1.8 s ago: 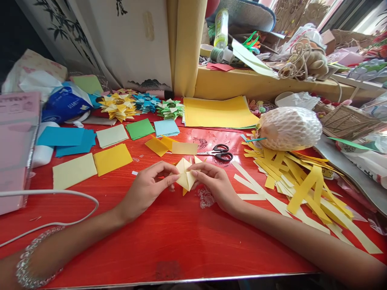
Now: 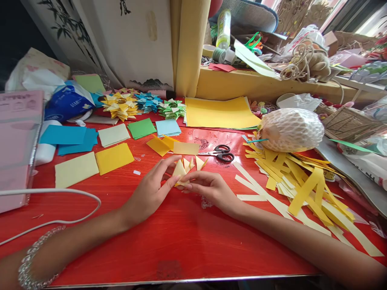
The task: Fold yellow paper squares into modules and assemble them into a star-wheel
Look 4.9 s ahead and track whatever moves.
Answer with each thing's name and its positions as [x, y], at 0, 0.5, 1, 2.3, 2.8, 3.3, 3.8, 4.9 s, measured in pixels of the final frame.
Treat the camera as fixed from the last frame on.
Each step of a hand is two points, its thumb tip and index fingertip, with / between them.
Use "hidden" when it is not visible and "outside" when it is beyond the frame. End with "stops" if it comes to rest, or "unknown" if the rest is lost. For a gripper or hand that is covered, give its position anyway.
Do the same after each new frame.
pale yellow folded paper module: [180, 172] [182, 184] [177, 192] [183, 187] [180, 190] [185, 180] [187, 177] [199, 162]
bright yellow folded paper module: [182, 200] [182, 200] [182, 200] [182, 200] [182, 200] [182, 200] [182, 200] [170, 177]
left hand: [178, 175]/[181, 158] [183, 178]/[181, 176] [182, 177]/[181, 175] [185, 182]/[182, 188] [181, 180]/[179, 187] [181, 178]/[183, 183] [181, 179]/[178, 188] [184, 203]/[186, 205]
right hand: [189, 186]/[183, 182] [192, 176]/[193, 181] [187, 185]/[183, 194] [188, 182]/[186, 191] [185, 189]/[182, 192] [192, 178]/[189, 182] [195, 173]/[193, 179] [203, 158]/[202, 167]

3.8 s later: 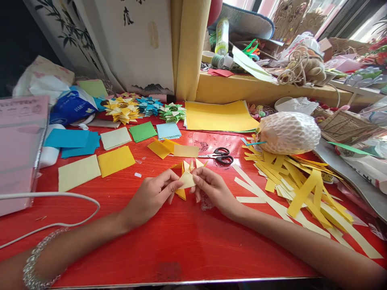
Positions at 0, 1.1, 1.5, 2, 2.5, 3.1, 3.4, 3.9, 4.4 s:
pale yellow folded paper module: [187, 180] [198, 164] [187, 173] [186, 176] [185, 179] [185, 177] [186, 176] [185, 181] [184, 182]
bright yellow folded paper module: [181, 193] [170, 177] [166, 172] hidden hidden hidden hidden hidden [169, 168]
left hand: [181, 181]/[178, 190] [184, 205]/[186, 207] [175, 175]/[176, 174] [181, 181]/[181, 177] [179, 179]/[184, 176] [179, 180]/[185, 179] [182, 181]/[187, 180] [184, 182]/[186, 179] [184, 183]/[187, 173]
right hand: [194, 176]/[193, 181] [202, 161]/[202, 169] [197, 168]/[195, 168] [194, 175]/[193, 173] [194, 176]/[194, 175] [195, 176]/[189, 176] [195, 174]/[188, 174] [194, 176]/[195, 171] [193, 176]/[194, 164]

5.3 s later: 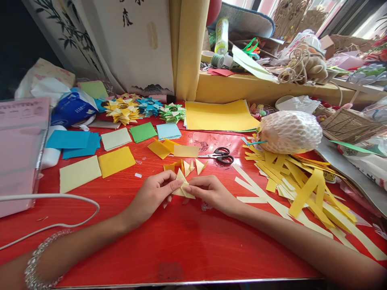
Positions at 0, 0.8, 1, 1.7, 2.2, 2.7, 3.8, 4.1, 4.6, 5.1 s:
pale yellow folded paper module: [183, 186] [187, 188] [184, 184] [182, 177] [183, 179] [184, 180] [178, 188] [178, 187] [178, 188] [180, 185]
left hand: [184, 180]/[178, 191] [182, 193]/[193, 179] [180, 189]/[188, 179] [179, 174]/[181, 174] [180, 175]/[182, 176] [182, 176]/[182, 178] [181, 177]/[181, 183] [181, 175]/[180, 183] [181, 178]/[178, 187] [182, 180]/[180, 187]
right hand: [186, 188]/[186, 203] [189, 188]/[182, 200] [188, 188]/[178, 195] [187, 183]/[183, 182] [186, 184]/[184, 189] [188, 180]/[180, 182] [187, 187]/[182, 192] [187, 186]/[180, 190] [188, 186]/[181, 189] [187, 182]/[187, 192]

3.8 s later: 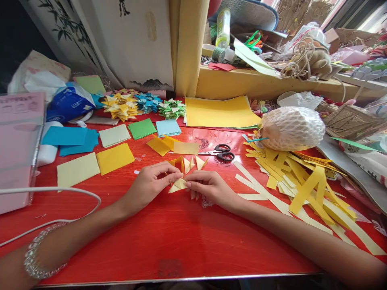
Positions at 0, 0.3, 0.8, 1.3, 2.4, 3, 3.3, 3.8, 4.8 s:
pale yellow folded paper module: [179, 185] [179, 185] [179, 185] [180, 182] [183, 174] [173, 181] stops
bright yellow creased paper sheet: [158, 146] [158, 146] [158, 146] [158, 146] [158, 146] [160, 147] [174, 157] [184, 174] [190, 193]
left hand: [182, 174]/[182, 180] [182, 172]/[181, 180] [182, 175]/[179, 184] [183, 177]/[180, 184] [171, 168]/[177, 164] [148, 152]/[163, 149] [155, 157]/[167, 150] [174, 168]/[174, 152] [176, 192]/[185, 188]
right hand: [188, 184]/[182, 189] [188, 183]/[181, 187] [188, 183]/[181, 186] [188, 179]/[188, 189] [190, 178]/[193, 190] [189, 177]/[195, 195] [188, 182]/[184, 182] [198, 168]/[187, 171] [196, 173]/[186, 175]

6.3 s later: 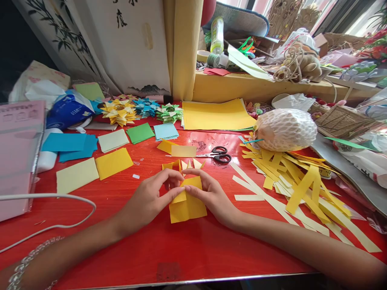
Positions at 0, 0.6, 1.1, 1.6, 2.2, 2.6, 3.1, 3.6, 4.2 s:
left hand: [183, 188]/[182, 183] [178, 182]/[174, 181] [181, 185]/[182, 175] [181, 182]/[179, 191] [177, 179]/[180, 190] [177, 179]/[178, 191] [179, 178]/[174, 191] [180, 185]/[180, 192] [177, 186]/[178, 191]
right hand: [188, 186]/[183, 174] [182, 199]/[178, 176] [186, 188]/[185, 170] [185, 188]/[179, 177] [192, 181]/[181, 178] [193, 182]/[181, 182] [194, 182]/[187, 188] [187, 182]/[182, 189] [183, 186]/[185, 194]

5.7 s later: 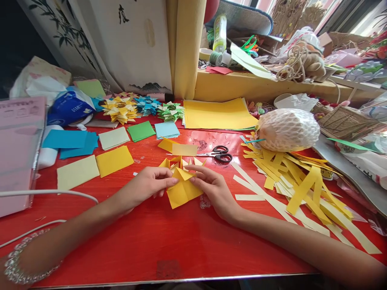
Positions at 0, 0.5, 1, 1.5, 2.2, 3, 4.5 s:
bright yellow creased paper sheet: [183, 188] [184, 191] [184, 192] [183, 191] [182, 192] [181, 196] [188, 173]
left hand: [179, 179]/[171, 188] [181, 181]/[171, 191] [180, 180]/[173, 190] [180, 179]/[173, 190] [178, 173]/[176, 184] [181, 179]/[181, 185] [179, 174]/[174, 178]
right hand: [192, 178]/[184, 169] [192, 180]/[185, 172] [194, 179]/[184, 173] [197, 179]/[183, 175] [197, 181]/[182, 179] [188, 178]/[180, 188] [188, 179]/[186, 168]

